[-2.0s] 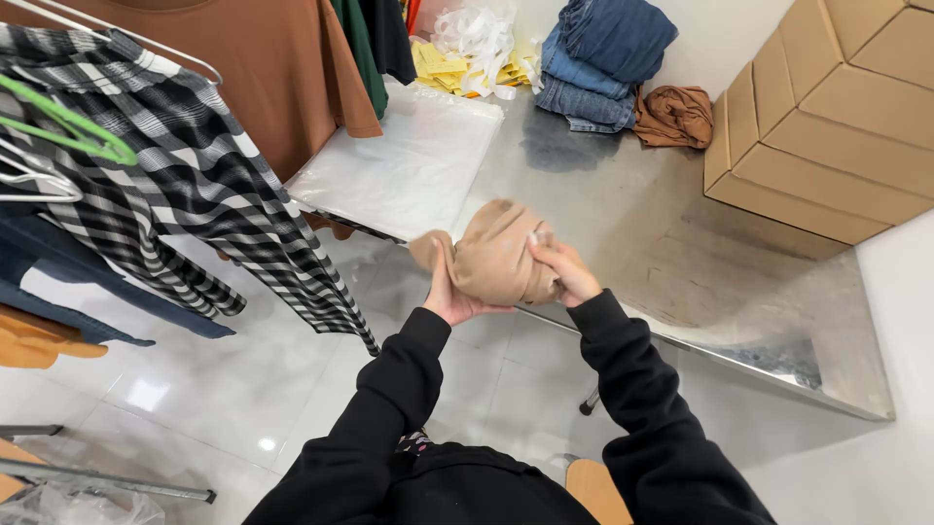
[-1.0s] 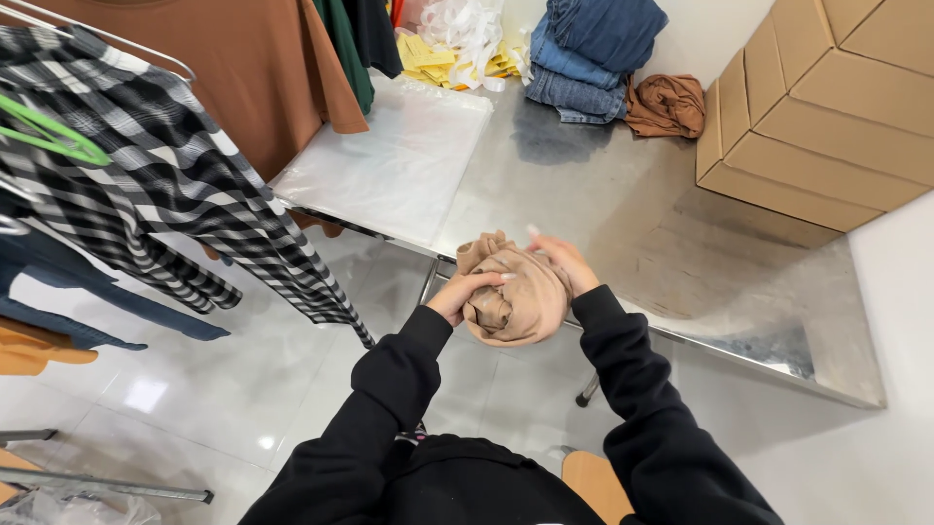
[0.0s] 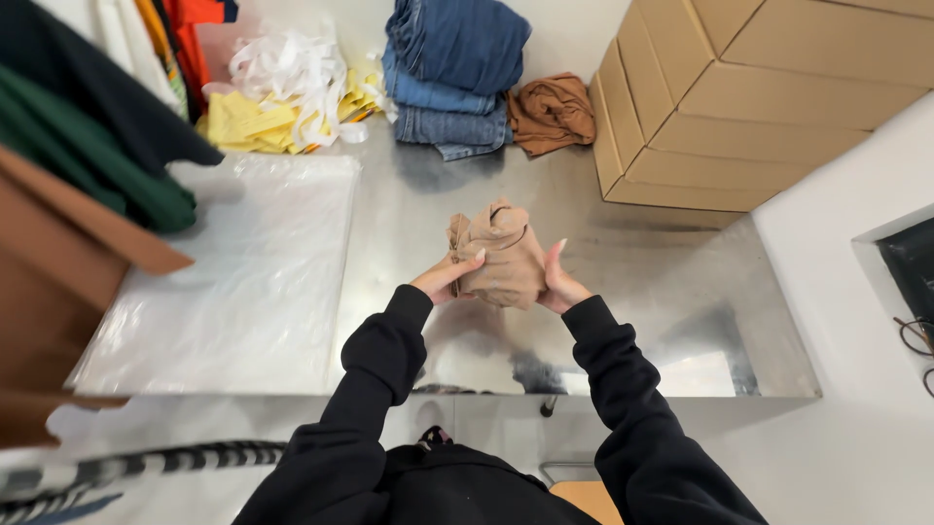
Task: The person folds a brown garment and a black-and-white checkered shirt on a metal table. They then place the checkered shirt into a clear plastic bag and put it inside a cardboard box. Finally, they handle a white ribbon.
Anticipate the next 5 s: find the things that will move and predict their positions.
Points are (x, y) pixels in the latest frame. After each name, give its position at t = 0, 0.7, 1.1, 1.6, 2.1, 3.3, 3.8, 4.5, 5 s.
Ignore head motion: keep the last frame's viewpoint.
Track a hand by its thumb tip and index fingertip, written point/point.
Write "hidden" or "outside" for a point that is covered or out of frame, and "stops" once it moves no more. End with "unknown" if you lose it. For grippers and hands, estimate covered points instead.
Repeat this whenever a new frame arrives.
beige garment: (498, 257) (525, 186) (553, 124) (539, 91) stops
black-and-white checkered garment: (88, 474) (88, 474) (88, 474) (88, 474) (88, 474) (88, 474) (88, 474) outside outside
left hand: (497, 250)/(478, 246) (522, 176)/(507, 184) (559, 125)/(535, 137) (543, 114)/(522, 144) (533, 142)/(527, 100) (255, 326)/(282, 307) outside outside outside
right hand: (547, 226)/(514, 234) (530, 195)/(542, 188) (572, 117)/(598, 119) (538, 97)/(546, 74) (535, 111)/(539, 88) (535, 242)/(522, 230) (172, 495)/(232, 516) outside outside

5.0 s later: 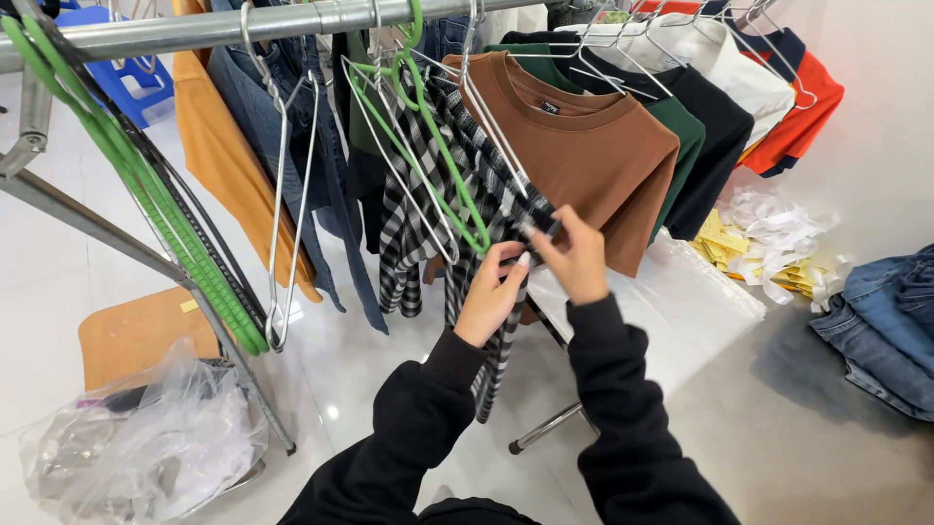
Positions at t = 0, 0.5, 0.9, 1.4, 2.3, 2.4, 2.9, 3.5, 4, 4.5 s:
black-and-white checkered garment: (482, 219) (472, 308) (550, 394) (624, 490) outside outside outside outside outside outside
left hand: (527, 257)/(522, 244) (513, 272)/(501, 269) (575, 378)/(565, 350) (586, 389)/(581, 372) outside outside outside outside outside/(739, 516) outside
right hand: (529, 235)/(547, 224) (520, 279)/(527, 279) (606, 328)/(602, 321) outside/(788, 477) outside outside outside outside outside outside

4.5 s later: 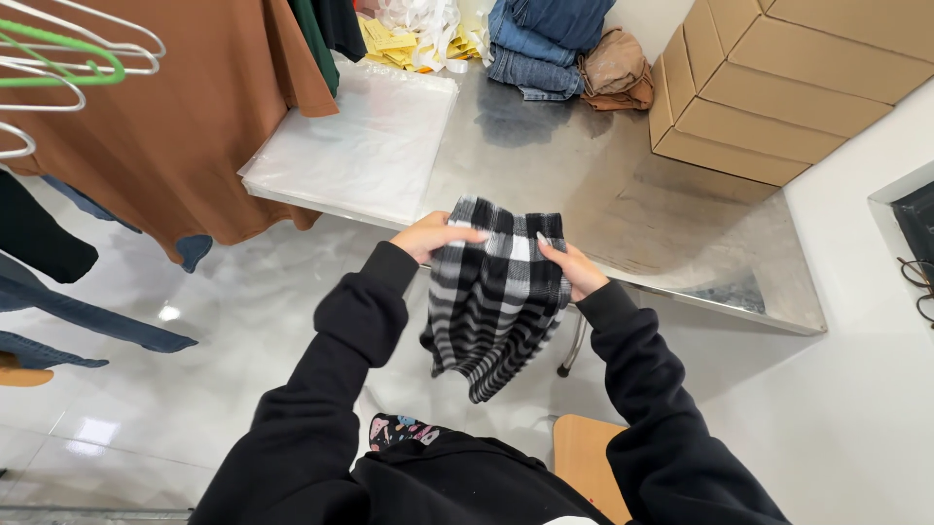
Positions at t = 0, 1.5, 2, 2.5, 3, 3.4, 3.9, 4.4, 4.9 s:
black-and-white checkered garment: (496, 284) (486, 281) (481, 282) (481, 275) (518, 309) (481, 303) (517, 285) (506, 295) (533, 280)
left hand: (488, 240)/(479, 235) (482, 218)/(479, 221) (470, 225)/(451, 212) (467, 183)/(471, 200) (497, 259)/(480, 262) (510, 262)/(487, 260) (490, 266)/(458, 259) (478, 248)/(499, 256) (486, 247)/(502, 263)
right hand: (534, 241)/(532, 243) (527, 279)/(539, 273) (568, 230)/(561, 236) (540, 247)/(559, 216) (579, 230)/(562, 238) (492, 326)/(533, 237) (535, 254)/(533, 255) (541, 263)/(557, 253) (554, 268)/(564, 252)

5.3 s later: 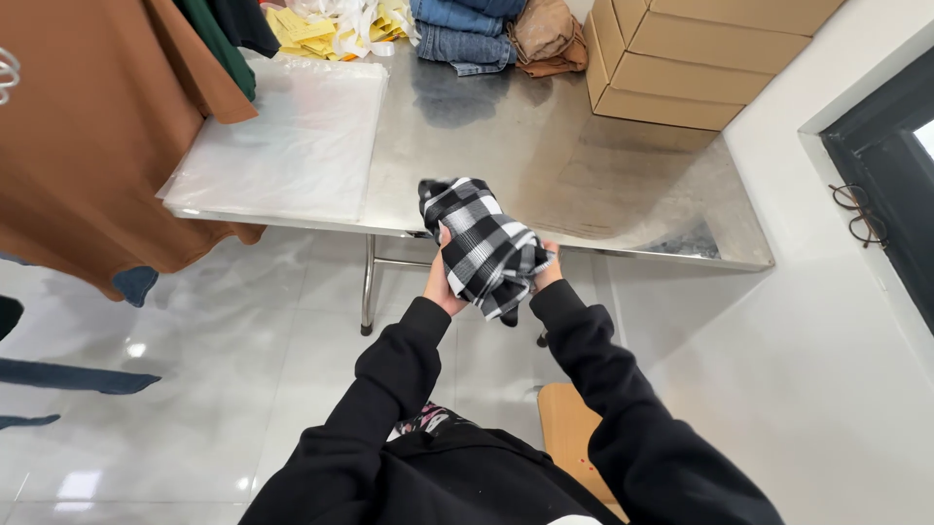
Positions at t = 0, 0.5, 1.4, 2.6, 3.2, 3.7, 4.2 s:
black-and-white checkered garment: (485, 248) (494, 160) (483, 94) (468, 89) (472, 70) stops
left hand: (452, 226)/(480, 243) (469, 154)/(500, 166) (461, 62)/(464, 84) (475, 102)/(448, 82) (455, 96)/(446, 93) (347, 64)/(350, 71) (138, 29)/(158, 36)
right hand: (528, 243)/(532, 241) (501, 189)/(544, 162) (504, 101)/(497, 113) (482, 92)/(480, 73) (502, 64)/(504, 55) (381, 32)/(376, 28) outside

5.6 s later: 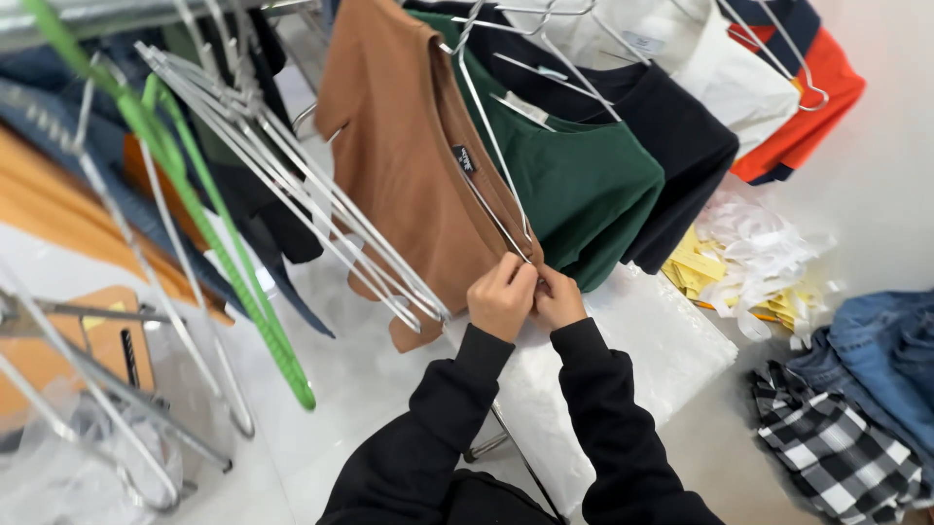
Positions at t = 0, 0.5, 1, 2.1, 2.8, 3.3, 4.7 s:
brown T-shirt: (416, 190) (440, 192) (459, 259) (439, 379) outside outside outside
left hand: (528, 264)/(524, 285) (504, 280)/(511, 299) (474, 232)/(465, 248) (484, 357)/(462, 358) outside outside outside
right hand: (538, 288)/(527, 278) (507, 287)/(508, 288) (513, 283)/(514, 265) (514, 417)/(506, 405) outside outside outside

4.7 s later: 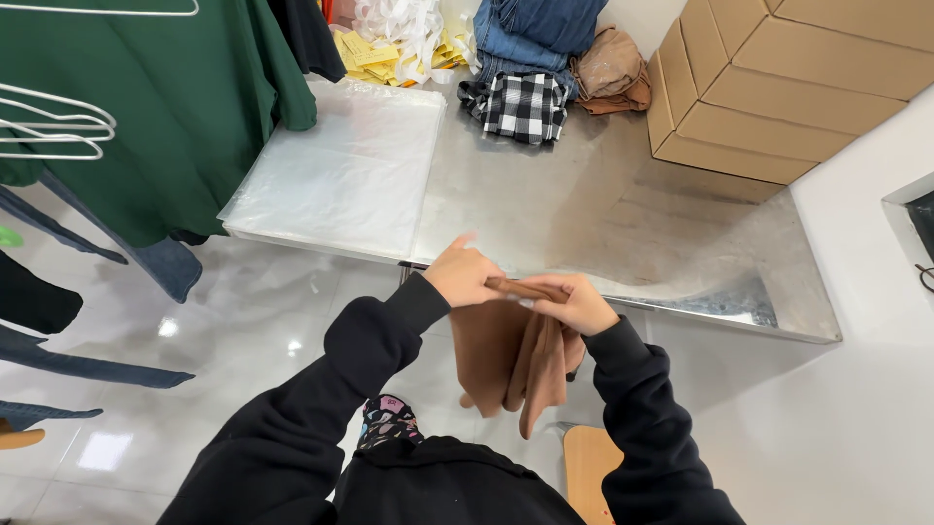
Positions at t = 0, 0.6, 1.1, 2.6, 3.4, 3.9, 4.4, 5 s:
brown T-shirt: (514, 347) (477, 302) (513, 295) (504, 249) (527, 333) (515, 259) (533, 263) (564, 247)
left hand: (504, 299)/(492, 295) (482, 223)/(476, 223) (516, 239)/(515, 235) (469, 248)/(520, 311) (507, 263)/(523, 269) (525, 297)/(534, 285) (465, 238)/(512, 257) (551, 189)/(558, 203)
right hand: (528, 303)/(516, 284) (522, 279)/(515, 267) (504, 277)/(513, 258) (547, 208)/(545, 203) (542, 337)/(539, 331) (559, 264)/(547, 272) (557, 231)/(549, 238) (601, 216)/(596, 221)

